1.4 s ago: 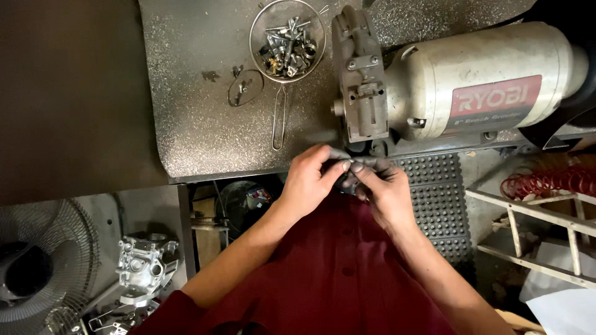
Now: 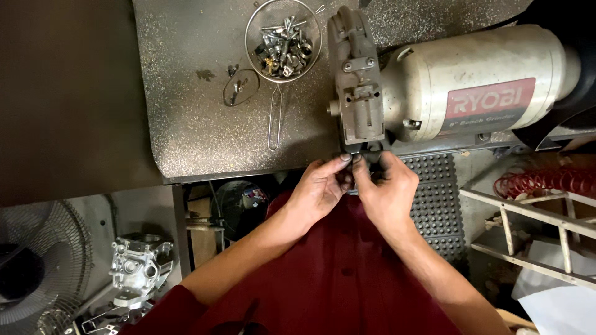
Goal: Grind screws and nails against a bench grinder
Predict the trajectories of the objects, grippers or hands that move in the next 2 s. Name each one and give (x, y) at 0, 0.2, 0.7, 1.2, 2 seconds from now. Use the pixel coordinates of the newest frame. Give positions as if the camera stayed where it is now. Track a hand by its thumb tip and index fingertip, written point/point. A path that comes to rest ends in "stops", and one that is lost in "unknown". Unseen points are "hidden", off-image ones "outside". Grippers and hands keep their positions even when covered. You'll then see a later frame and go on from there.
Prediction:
left hand: (353, 156)/(352, 161) (352, 156)/(350, 160) (355, 159)/(352, 164) (348, 152)/(344, 150) (346, 153)/(342, 154)

